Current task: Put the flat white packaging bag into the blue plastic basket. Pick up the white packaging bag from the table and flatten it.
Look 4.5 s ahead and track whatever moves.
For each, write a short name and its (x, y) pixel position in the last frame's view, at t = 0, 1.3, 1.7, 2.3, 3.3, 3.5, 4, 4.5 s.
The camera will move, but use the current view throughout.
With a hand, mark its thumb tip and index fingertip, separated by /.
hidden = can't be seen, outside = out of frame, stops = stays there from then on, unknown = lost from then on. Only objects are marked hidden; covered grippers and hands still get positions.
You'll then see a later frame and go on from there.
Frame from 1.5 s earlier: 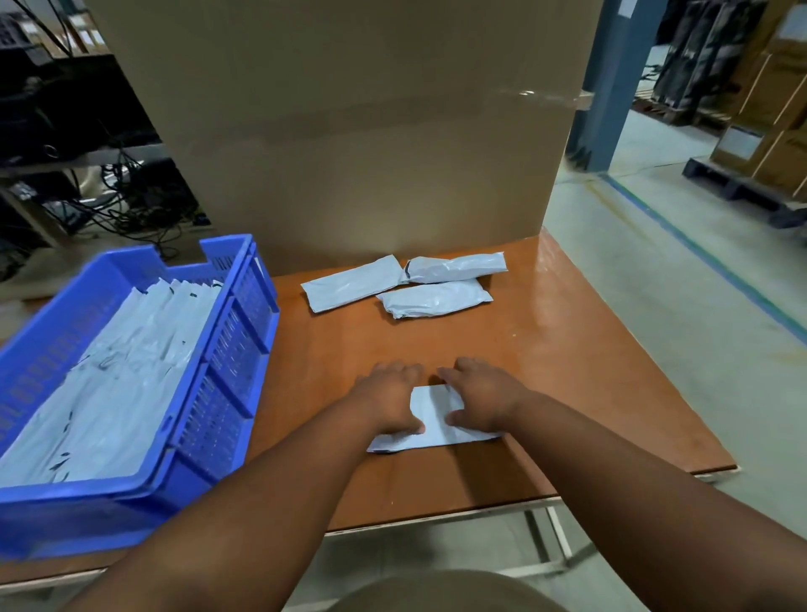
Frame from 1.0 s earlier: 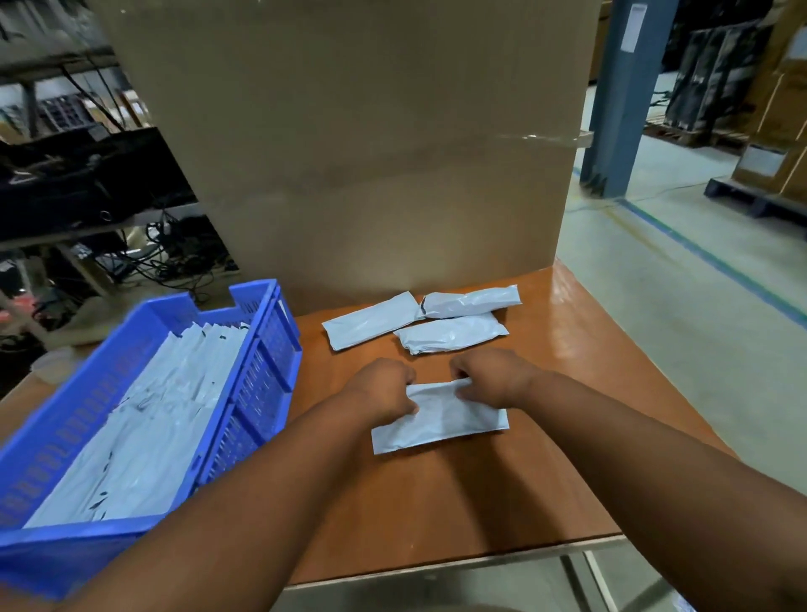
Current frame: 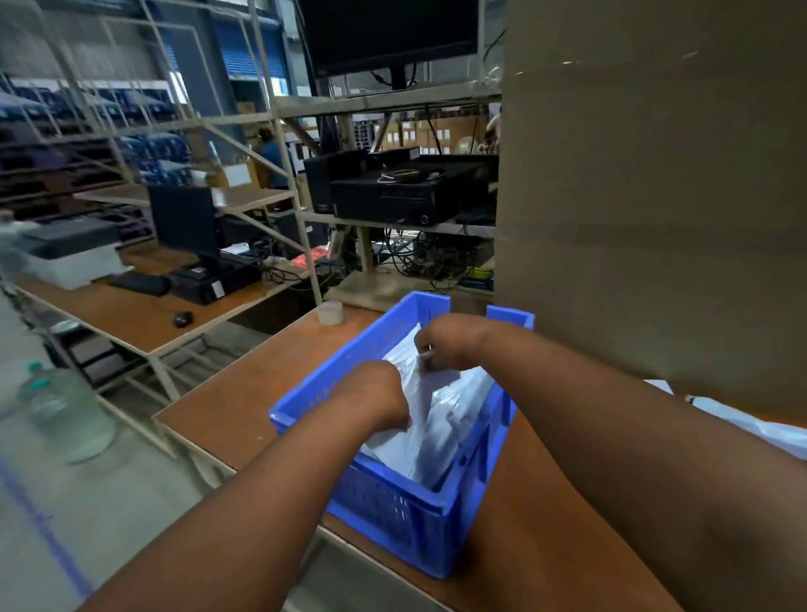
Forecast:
white packaging bag: (426, 419) (426, 469) (432, 446) hidden hidden hidden hidden hidden
white packaging bag: (733, 459) (733, 459) (733, 459) (733, 459) (764, 502) (773, 576) (723, 594) (707, 595)
left hand: (408, 419)/(388, 402) (403, 468)/(397, 462) (442, 420)/(431, 403) (707, 483)/(691, 440) (713, 517)/(715, 483) (686, 583)/(714, 552) (705, 611)/(694, 553) (703, 608)/(689, 549)
right hand: (428, 363)/(432, 360) (444, 455)/(445, 450) (455, 406)/(461, 405) (740, 482)/(733, 463) (790, 558)/(774, 518) outside/(801, 601) (735, 608)/(725, 554) (720, 602)/(715, 555)

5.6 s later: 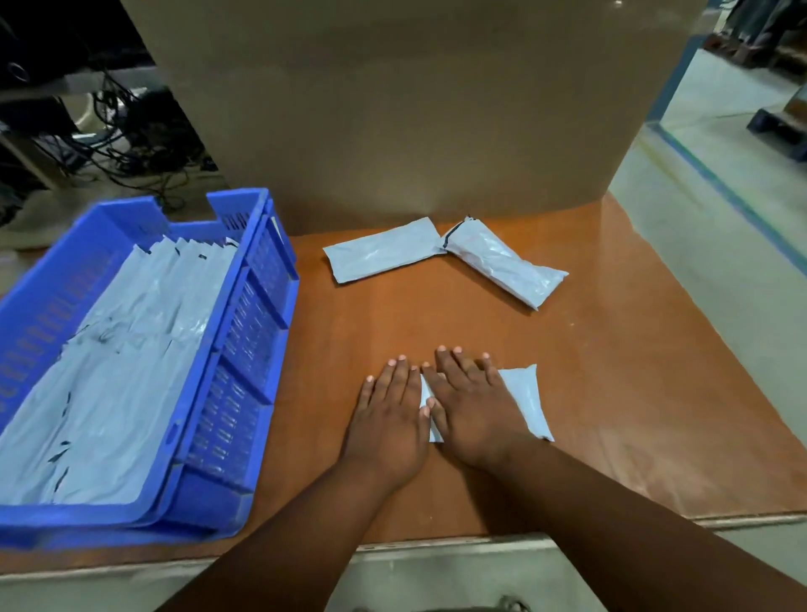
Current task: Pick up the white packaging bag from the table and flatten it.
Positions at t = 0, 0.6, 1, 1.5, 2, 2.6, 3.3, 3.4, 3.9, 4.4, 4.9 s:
white packaging bag: (454, 404) (460, 406) (470, 408) (477, 407) (465, 401) (462, 403) (465, 404) (466, 404) (468, 398) (459, 401) (467, 397)
left hand: (423, 403)/(414, 364) (450, 392)/(445, 351) (470, 395)/(464, 362) (479, 399)/(473, 354) (481, 451)/(465, 389) (478, 457)/(464, 390) (427, 450)/(416, 394) (426, 451)/(416, 394) (456, 414)/(457, 368) (380, 424)/(373, 377) (464, 402)/(465, 359)
right hand: (433, 397)/(430, 362) (471, 388)/(473, 351) (476, 393)/(475, 357) (490, 400)/(486, 359) (490, 446)/(486, 392) (485, 446)/(480, 391) (432, 441)/(425, 393) (431, 443)/(425, 393) (456, 412)/(450, 368) (517, 406)/(525, 361) (463, 403)/(457, 360)

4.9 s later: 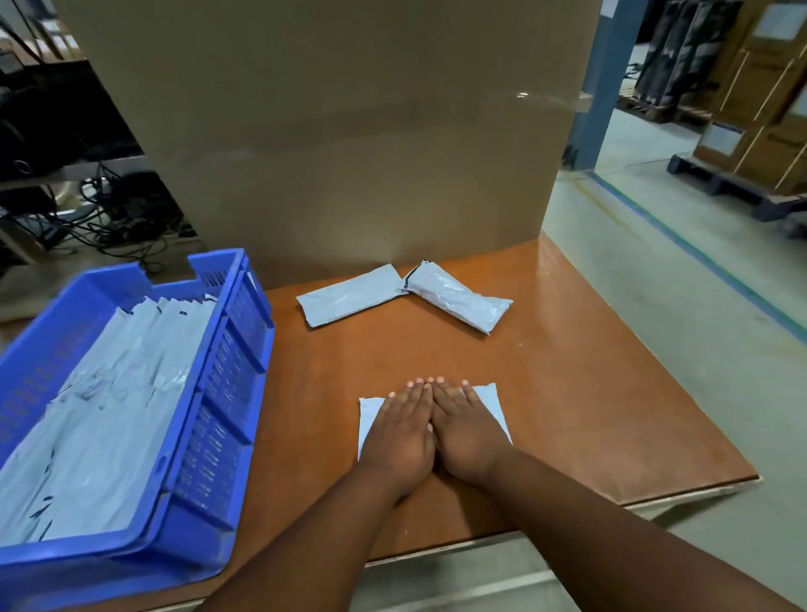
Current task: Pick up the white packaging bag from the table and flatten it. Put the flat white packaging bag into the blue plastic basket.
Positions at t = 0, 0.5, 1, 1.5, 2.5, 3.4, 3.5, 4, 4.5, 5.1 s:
white packaging bag: (432, 418) (421, 423) (436, 423) (345, 335) (145, 425) (186, 446) (184, 448) (178, 400) hidden hidden
white packaging bag: (458, 297) (458, 297) (458, 297) (458, 297) (458, 297) (458, 297) (458, 297) (458, 297) (458, 297) (430, 314)
left hand: (428, 420)/(428, 382) (397, 431)/(383, 391) (407, 435)/(402, 377) (313, 352)/(294, 339) (139, 474)/(85, 469) (136, 482)/(133, 467) (144, 481)/(136, 471) (149, 390)/(147, 366) (390, 310)/(380, 295) (446, 343)/(437, 318)
right hand: (429, 423)/(421, 384) (451, 417)/(454, 379) (459, 422)/(453, 375) (380, 309)/(382, 295) (179, 377)/(168, 375) (177, 412)/(178, 416) (176, 412)/(174, 418) (183, 341)/(171, 343) (421, 311)/(416, 294) (458, 341)/(440, 314)

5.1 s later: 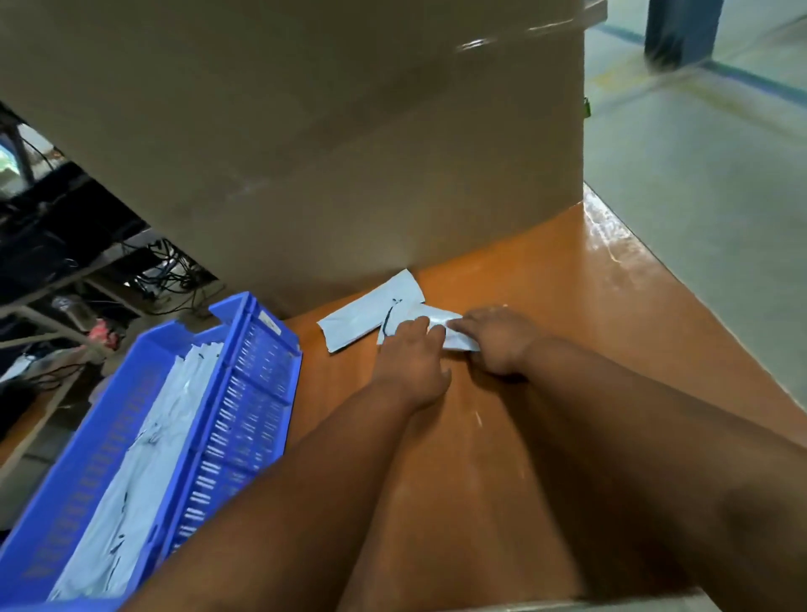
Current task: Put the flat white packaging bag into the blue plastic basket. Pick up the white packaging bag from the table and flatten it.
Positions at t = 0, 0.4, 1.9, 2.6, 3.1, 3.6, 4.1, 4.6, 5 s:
white packaging bag: (439, 327) (440, 444) (433, 516) (440, 455) (434, 458) (436, 454) (436, 455) (436, 456) (422, 458)
left hand: (447, 366)/(439, 336) (445, 464)/(423, 417) (435, 537)/(425, 484) (442, 422)/(434, 390) (454, 422)/(440, 392) (419, 429)/(415, 389) (395, 445)/(390, 411) (402, 441)/(392, 407) (414, 506)/(403, 442)
right hand: (471, 356)/(452, 325) (485, 472)/(445, 426) (444, 532)/(446, 473) (456, 399)/(467, 363) (463, 413)/(466, 375) (446, 412)/(453, 372) (408, 439)/(413, 405) (408, 438)/(412, 405) (440, 496)/(422, 438)

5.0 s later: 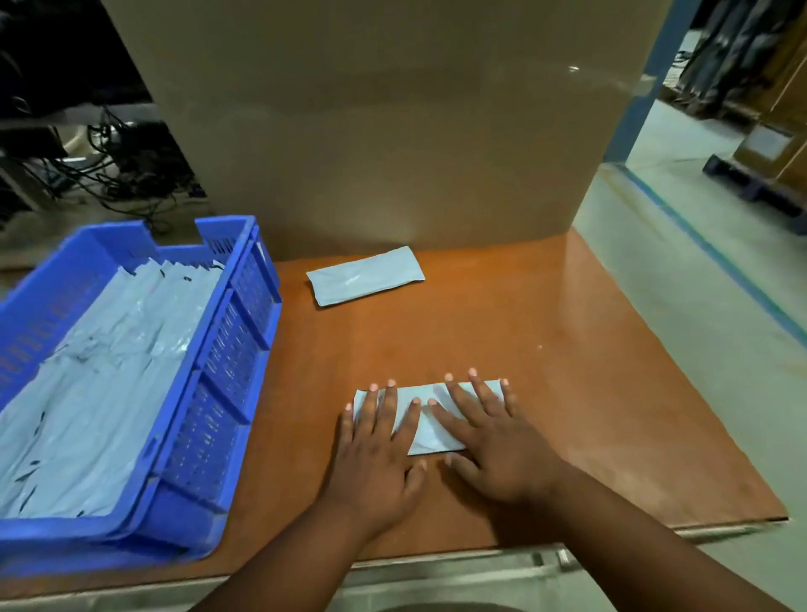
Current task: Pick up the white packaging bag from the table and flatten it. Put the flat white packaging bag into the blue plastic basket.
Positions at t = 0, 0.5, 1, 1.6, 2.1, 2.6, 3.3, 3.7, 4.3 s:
white packaging bag: (429, 418) (430, 417) (435, 417) (433, 410) (435, 418) (441, 417) (399, 383) (156, 284) (149, 399)
left hand: (420, 460)/(415, 400) (425, 470)/(417, 405) (435, 473)/(428, 410) (427, 443)/(423, 398) (377, 426)/(360, 381) (407, 428)/(398, 384) (380, 390)/(354, 371) (118, 297)/(68, 292) (126, 454)/(92, 456)
right hand: (450, 452)/(438, 398) (440, 462)/(436, 405) (435, 470)/(427, 418) (435, 437)/(432, 392) (495, 409)/(501, 365) (483, 427)/(482, 381) (430, 367)/(438, 353) (192, 234)/(210, 220) (167, 358)/(163, 344)

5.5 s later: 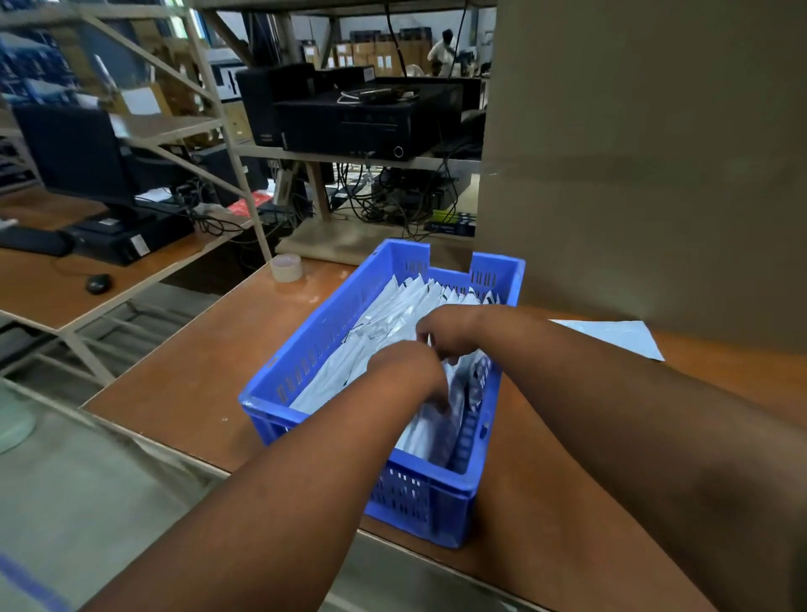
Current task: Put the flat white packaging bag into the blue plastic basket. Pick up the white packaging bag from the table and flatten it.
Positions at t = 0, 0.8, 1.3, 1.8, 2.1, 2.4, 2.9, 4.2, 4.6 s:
white packaging bag: (612, 337) (602, 333) (600, 333) (589, 341) (609, 371) (654, 453) (717, 530) (700, 501) (691, 509)
left hand: (449, 411)/(422, 386) (591, 322)/(577, 313) (605, 347)/(580, 327) (592, 354)/(576, 331) (617, 393)/(591, 368) (657, 486)/(638, 448) (717, 571)/(691, 511) (722, 490)/(695, 450) (724, 512)/(716, 471)
right hand: (443, 356)/(433, 353) (630, 346)/(627, 324) (606, 330)/(604, 325) (601, 341)/(593, 326) (622, 384)/(618, 368) (674, 464)/(679, 451) (755, 572)/(754, 531) (732, 490)/(716, 462) (741, 506)/(736, 466)

